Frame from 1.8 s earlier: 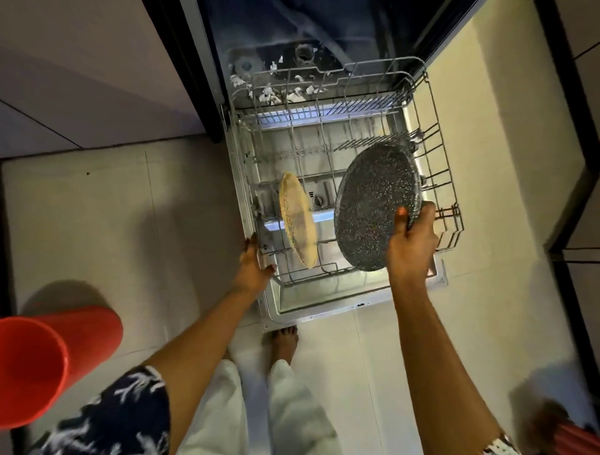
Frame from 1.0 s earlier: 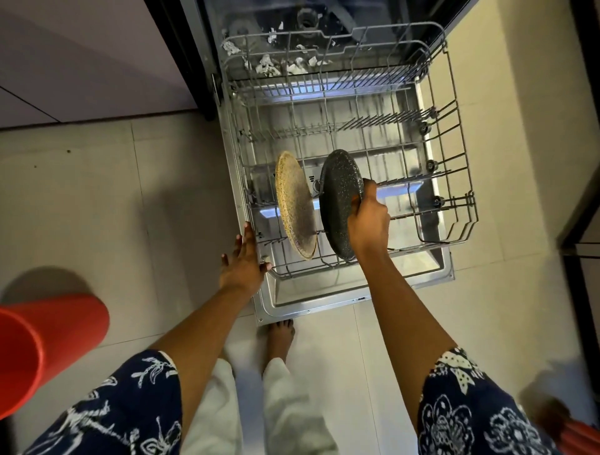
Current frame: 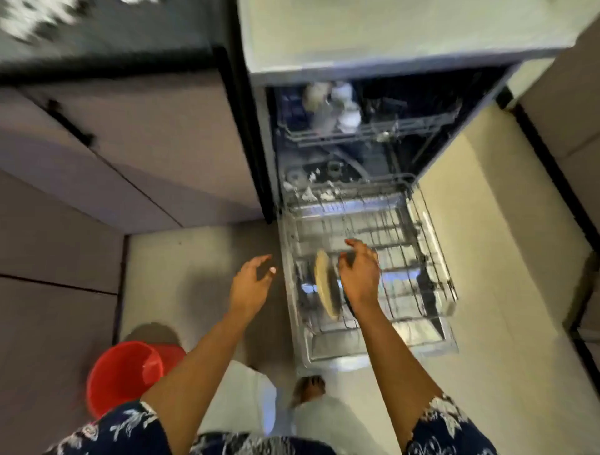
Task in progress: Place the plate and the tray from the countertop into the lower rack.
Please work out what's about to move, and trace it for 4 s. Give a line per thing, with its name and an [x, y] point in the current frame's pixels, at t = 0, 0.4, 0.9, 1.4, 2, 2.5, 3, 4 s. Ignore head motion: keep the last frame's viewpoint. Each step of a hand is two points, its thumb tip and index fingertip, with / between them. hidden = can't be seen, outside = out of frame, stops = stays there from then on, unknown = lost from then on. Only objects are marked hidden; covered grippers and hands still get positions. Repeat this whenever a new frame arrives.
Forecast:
left hand: [273, 272]/[268, 260] outside outside outside outside outside outside outside
right hand: [344, 256]/[347, 243] [100, 124]/[118, 125] outside outside outside outside outside outside

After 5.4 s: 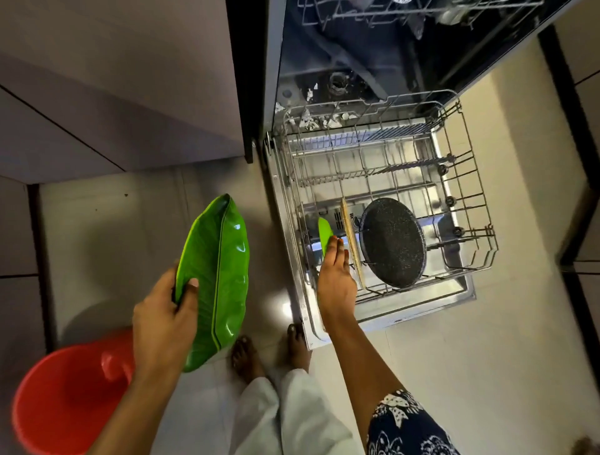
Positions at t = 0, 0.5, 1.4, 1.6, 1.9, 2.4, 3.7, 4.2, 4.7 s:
green leaf-shaped tray: [215, 280] [228, 276] [256, 287] [249, 291] [248, 287] [251, 285] [265, 295] [357, 150] [328, 147]
small round green plate: [325, 236] [325, 239] [317, 243] [317, 242] [330, 233] [322, 241] [327, 251] stops
left hand: [193, 281]/[197, 283] [212, 275]/[214, 279] [229, 316]/[245, 275] [226, 317]/[239, 281] [222, 318]/[235, 280] [225, 314]/[238, 277] [239, 293]/[247, 281] [297, 209]/[282, 190] [297, 213]/[289, 192]
right hand: [330, 267]/[339, 234] [330, 271]/[337, 237] [315, 277]/[323, 237] [317, 272]/[324, 234] [340, 264]/[345, 230] [316, 267]/[330, 237] [305, 301]/[297, 263] [379, 155]/[377, 144] [341, 139]/[343, 126]

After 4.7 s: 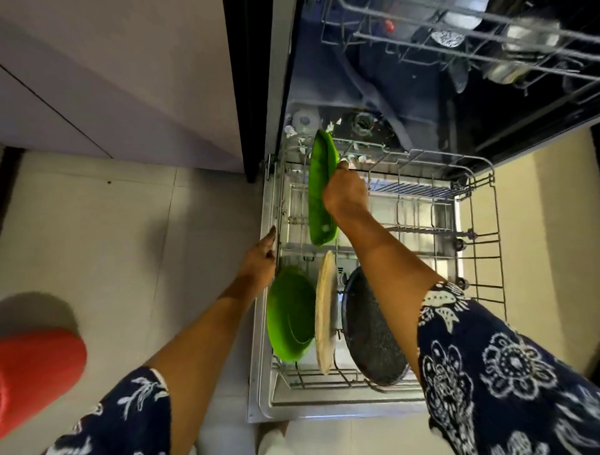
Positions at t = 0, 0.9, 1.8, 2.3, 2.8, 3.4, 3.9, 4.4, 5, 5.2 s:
tan speckled plate: [325, 311] [325, 311] [325, 311] [325, 311] [325, 311] [334, 299] [371, 321] [362, 314] [345, 305] [340, 302]
green leaf-shaped tray: [322, 188] [323, 188] [315, 191] [308, 199] [308, 193] stops
small round green plate: [291, 313] [291, 313] [291, 313] [291, 313] [291, 313] [290, 318] [304, 323] stops
left hand: [272, 253]/[271, 227] [274, 254]/[275, 227] [274, 253]/[274, 227] [275, 251]/[275, 228] [255, 286]/[254, 269] [286, 336]/[284, 328] [297, 337]/[296, 327] [303, 337]/[294, 339] [294, 335]/[294, 333] [294, 336]/[295, 329]
right hand: [341, 181]/[348, 167] [323, 190]/[331, 173] [313, 182]/[324, 164] [290, 198]/[316, 166] [294, 220]/[319, 189] [336, 342]/[352, 311] [379, 359]/[396, 331] [367, 350]/[379, 324] [346, 351]/[361, 322] [340, 347]/[352, 321]

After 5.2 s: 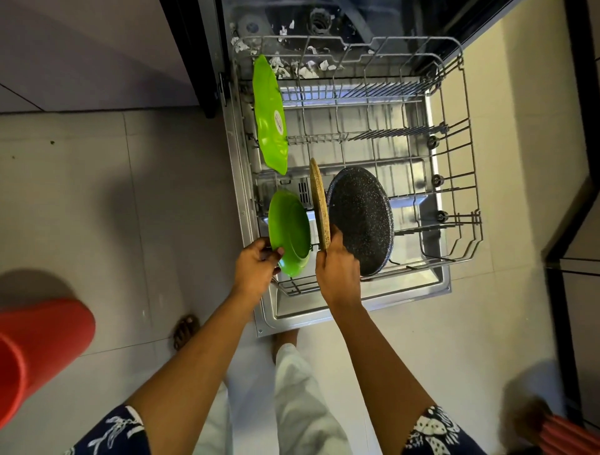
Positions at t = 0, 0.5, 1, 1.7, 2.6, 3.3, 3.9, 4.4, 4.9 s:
tan speckled plate: [320, 208] [312, 216] [307, 211] hidden hidden hidden hidden hidden hidden
small round green plate: [289, 233] [289, 232] [290, 247] stops
left hand: [281, 249]/[281, 243] [278, 255]/[277, 246] [255, 247]/[257, 231] unknown
right hand: [326, 248]/[334, 225] [314, 265]/[332, 235] [314, 249]/[319, 219] unknown

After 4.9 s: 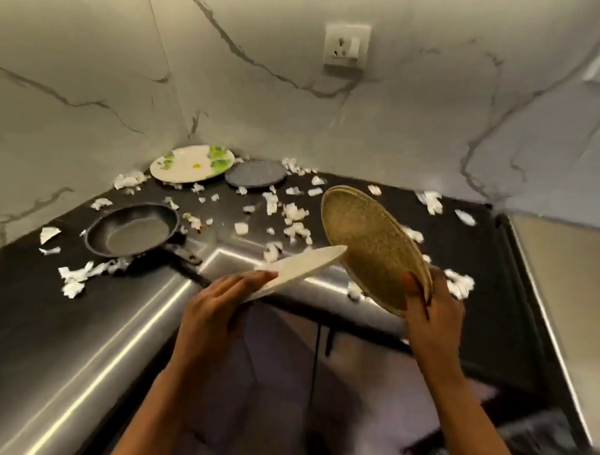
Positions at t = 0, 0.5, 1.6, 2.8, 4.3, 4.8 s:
plain off-white plate: [291, 270] outside outside outside outside outside
tan speckled plate: [375, 250] outside outside outside stops
left hand: [254, 296]/[272, 272] outside outside outside outside outside
right hand: [409, 274]/[410, 263] outside outside outside outside outside

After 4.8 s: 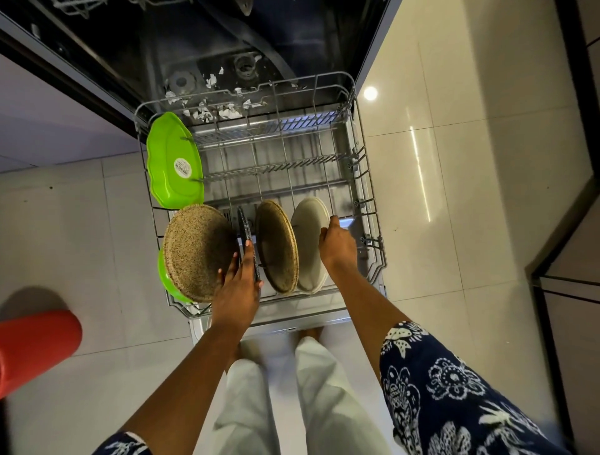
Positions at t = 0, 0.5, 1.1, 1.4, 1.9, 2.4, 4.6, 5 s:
plain off-white plate: [310, 245] [312, 245] [291, 246] hidden hidden hidden hidden hidden
left hand: [259, 278]/[241, 237] [258, 278]/[240, 240] [95, 265]/[112, 230] outside unknown
right hand: [326, 231]/[329, 225] [316, 204]/[325, 206] [205, 228]/[213, 210] outside unknown

